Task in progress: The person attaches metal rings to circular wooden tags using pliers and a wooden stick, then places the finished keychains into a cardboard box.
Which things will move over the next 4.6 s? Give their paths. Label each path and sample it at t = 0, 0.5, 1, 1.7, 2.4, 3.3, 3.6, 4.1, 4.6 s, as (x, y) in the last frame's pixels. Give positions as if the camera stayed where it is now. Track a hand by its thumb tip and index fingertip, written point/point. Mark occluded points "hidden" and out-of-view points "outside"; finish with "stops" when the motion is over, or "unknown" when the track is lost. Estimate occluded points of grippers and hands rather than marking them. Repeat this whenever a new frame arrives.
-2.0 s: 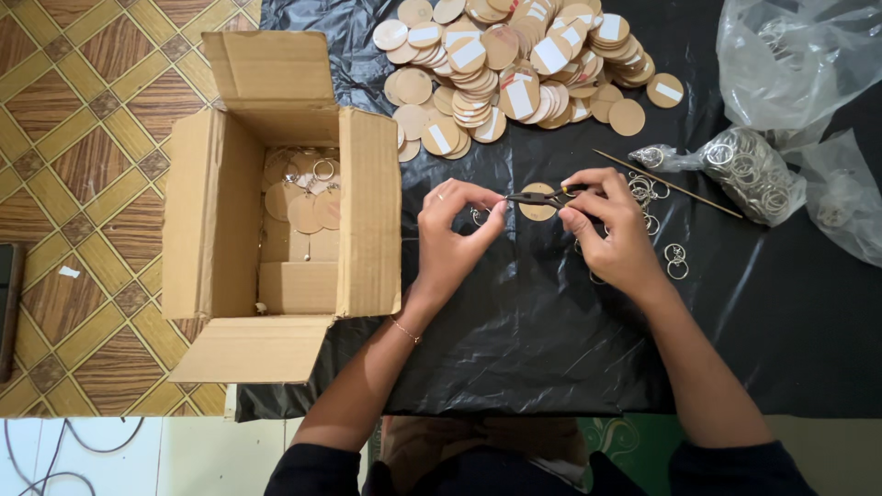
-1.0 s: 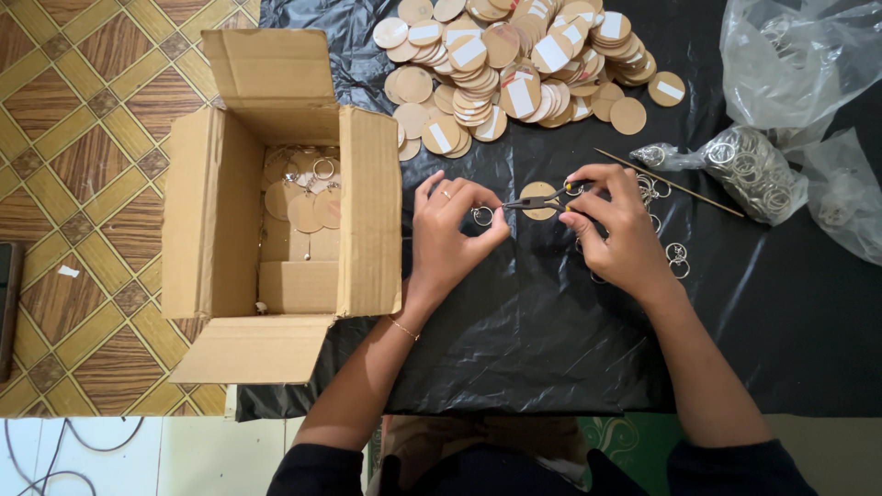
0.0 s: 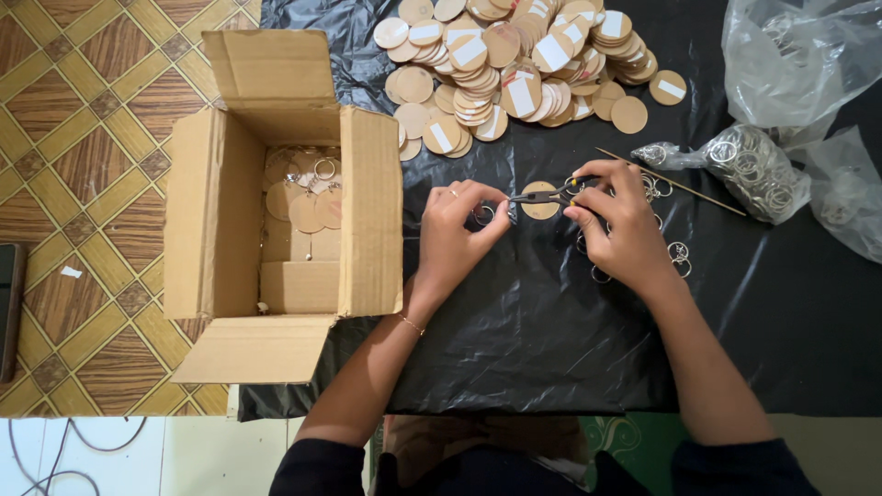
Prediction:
black needle-nose pliers: (542, 197) (544, 200) (550, 197) (575, 192) (568, 192) (566, 194) (567, 196) (567, 203) (562, 216)
plain round wooden tag: (540, 200) (540, 200) (540, 200) (531, 194) (521, 192) (515, 200) (515, 201) (515, 204) (512, 217)
metal key ring with chain: (510, 208) (509, 208) (515, 207) (537, 215) (529, 209) (529, 207) (527, 214) (528, 221) (524, 238)
left hand: (503, 206)/(504, 205) (506, 209)/(508, 209) (513, 207)/(514, 202) (531, 220)/(527, 178) (522, 192)/(528, 183) (529, 208)/(528, 195) (527, 203)/(528, 190) (528, 210)/(530, 197) (525, 230)/(531, 218)
right hand: (565, 205)/(578, 209) (561, 208)/(576, 205) (574, 205)/(590, 202) (597, 201)/(609, 202) (590, 197)/(598, 204) (592, 200)/(601, 203) (593, 201)/(604, 203) (591, 204)/(600, 210) (585, 217)/(595, 224)

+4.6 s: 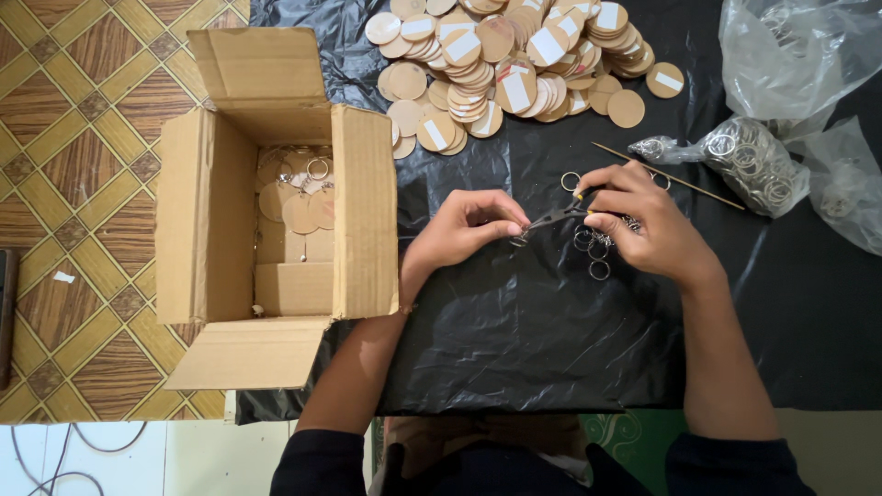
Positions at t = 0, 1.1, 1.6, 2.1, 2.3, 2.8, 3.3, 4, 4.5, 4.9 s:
black needle-nose pliers: (558, 215) (544, 186) (540, 183) (537, 185) stops
plain round wooden tag: (507, 216) (489, 189) (487, 188) stops
metal key ring with chain: (520, 237) (504, 191) (487, 215) hidden hidden hidden hidden hidden hidden hidden
left hand: (521, 229)/(526, 218) (505, 188)/(499, 181) stops
right hand: (582, 216)/(592, 223) (562, 198)/(579, 205) (553, 203)/(566, 204) (553, 206)/(552, 211) (549, 206)/(549, 210) (547, 208)/(545, 210) (550, 207)/(547, 214) (547, 210)/(540, 205) stops

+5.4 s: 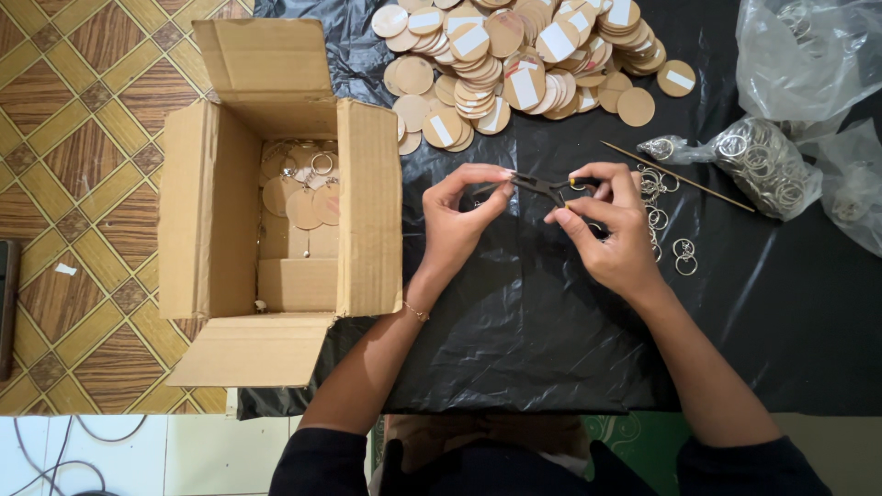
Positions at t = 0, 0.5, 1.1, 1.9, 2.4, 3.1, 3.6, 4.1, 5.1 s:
plain round wooden tag: (489, 186) (490, 186) (491, 185) (496, 188) (496, 190) (501, 189) (516, 188) (517, 183) (515, 190)
right hand: (555, 209)/(549, 213) (558, 208)/(557, 215) (563, 203)/(576, 205) (571, 199)/(578, 208) (562, 206)/(576, 211) (562, 207)/(573, 209) (564, 203)/(576, 204) (567, 208)/(578, 212) (571, 208)/(582, 208)

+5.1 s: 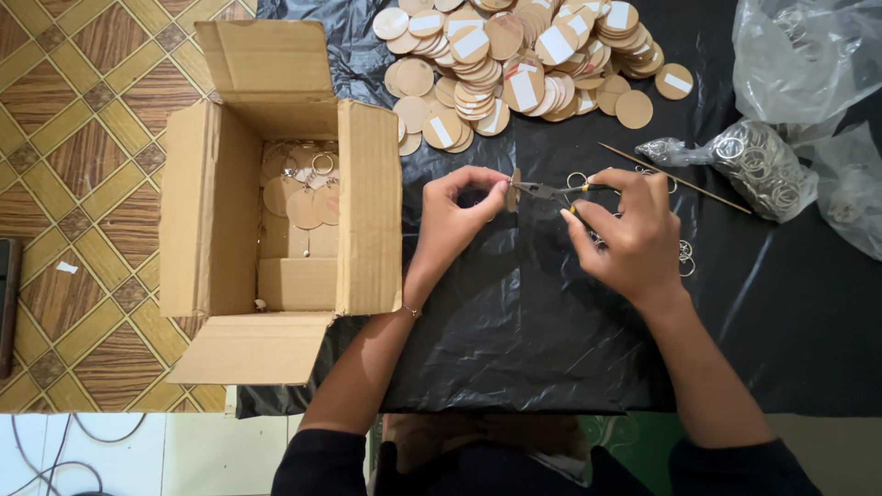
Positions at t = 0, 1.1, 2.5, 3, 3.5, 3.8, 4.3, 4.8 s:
black needle-nose pliers: (544, 192) (569, 191) (548, 188) (550, 190) (551, 191) (577, 185) (570, 196) (594, 199)
plain round wooden tag: (514, 190) (507, 184) (514, 188) (517, 190) (515, 195) (515, 197) (531, 216) (539, 220)
metal key ring with chain: hidden (488, 212) hidden hidden hidden (508, 188) (535, 220) (560, 202)
left hand: (504, 186)/(506, 177) (497, 182)/(497, 173) (510, 185)/(511, 181) (512, 187)/(511, 183) (512, 191)/(511, 189) (507, 188)/(509, 183) (523, 194)/(529, 185) (534, 220)/(541, 191)
right hand: (569, 208)/(580, 209) (569, 200)/(561, 214) (560, 205)/(573, 205) (564, 204)/(579, 205) (568, 202)/(584, 208) (581, 196)/(584, 214) (541, 231)/(581, 243) (569, 197)/(610, 235)

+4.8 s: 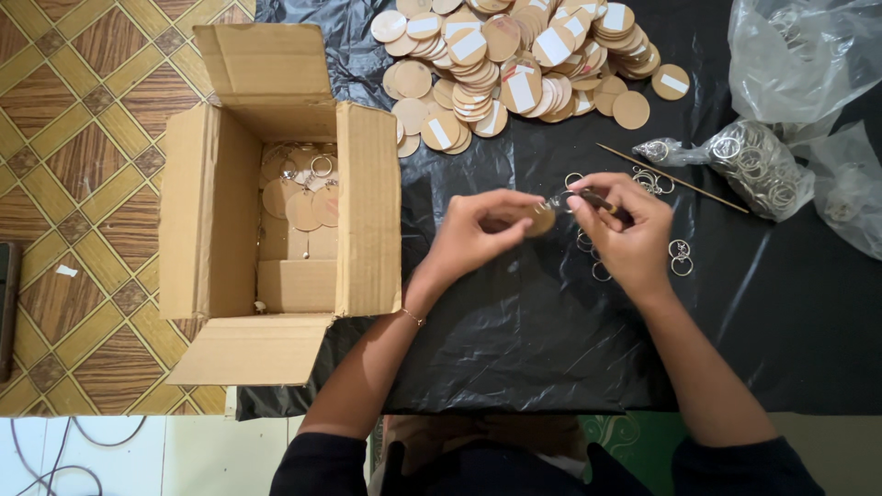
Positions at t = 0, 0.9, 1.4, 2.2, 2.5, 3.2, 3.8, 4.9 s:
black needle-nose pliers: (591, 198) (592, 201) (594, 195) (594, 206) (590, 208) (656, 166) (652, 173) hidden
plain round wooden tag: (537, 219) (548, 254) (540, 282) (276, 215) (296, 215) stops
metal key ring with chain: (558, 201) (563, 207) (538, 244) (284, 189) (300, 182) hidden hidden hidden
left hand: (532, 220)/(538, 191) (542, 233)/(561, 217) (550, 266)/(552, 257) (260, 191)/(279, 196) (287, 183)/(284, 183) (441, 269)/(407, 273) (545, 182)/(545, 175) (535, 113)/(547, 100)
right hand: (567, 197)/(608, 234) (570, 192)/(611, 236) (573, 189)/(608, 230) (577, 198)/(611, 234) (571, 198)/(608, 239) (637, 168)/(611, 188) (634, 162)/(659, 202) (632, 189)/(615, 205)

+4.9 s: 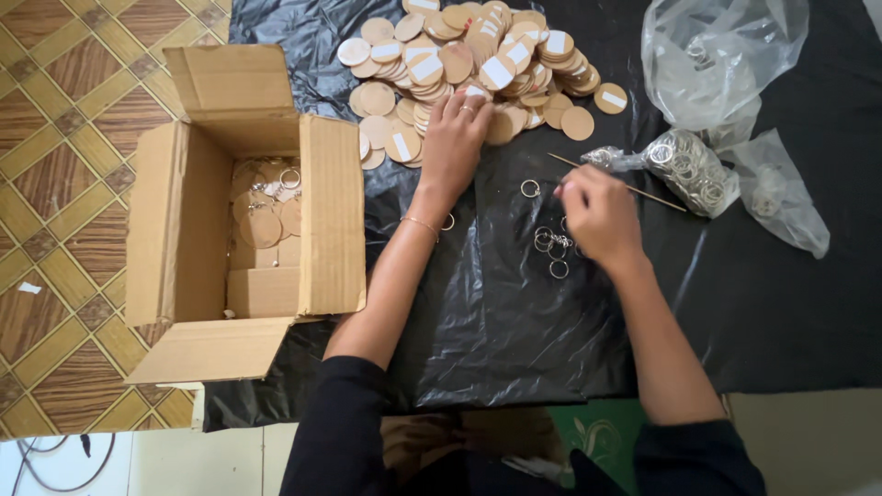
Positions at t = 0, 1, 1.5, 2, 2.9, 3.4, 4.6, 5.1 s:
round wooden tag with white label: hidden (480, 159) (474, 164) (479, 166) (483, 174) stops
thin wooden stick: (617, 182) (617, 182) (617, 175) (575, 188) (570, 223) (558, 228) (545, 245) (559, 230)
left hand: (485, 120)/(495, 109) (473, 162)/(466, 146) (474, 171)/(467, 152) (479, 173)/(478, 158) (485, 179)/(473, 140) (485, 177)/(482, 156) stops
right hand: (572, 183)/(560, 199) (483, 248)/(486, 226) (578, 170)/(585, 159) (555, 166)/(556, 159) (537, 172)/(526, 179) (515, 185)/(508, 179) (502, 192)/(506, 190) (513, 180)/(513, 181)

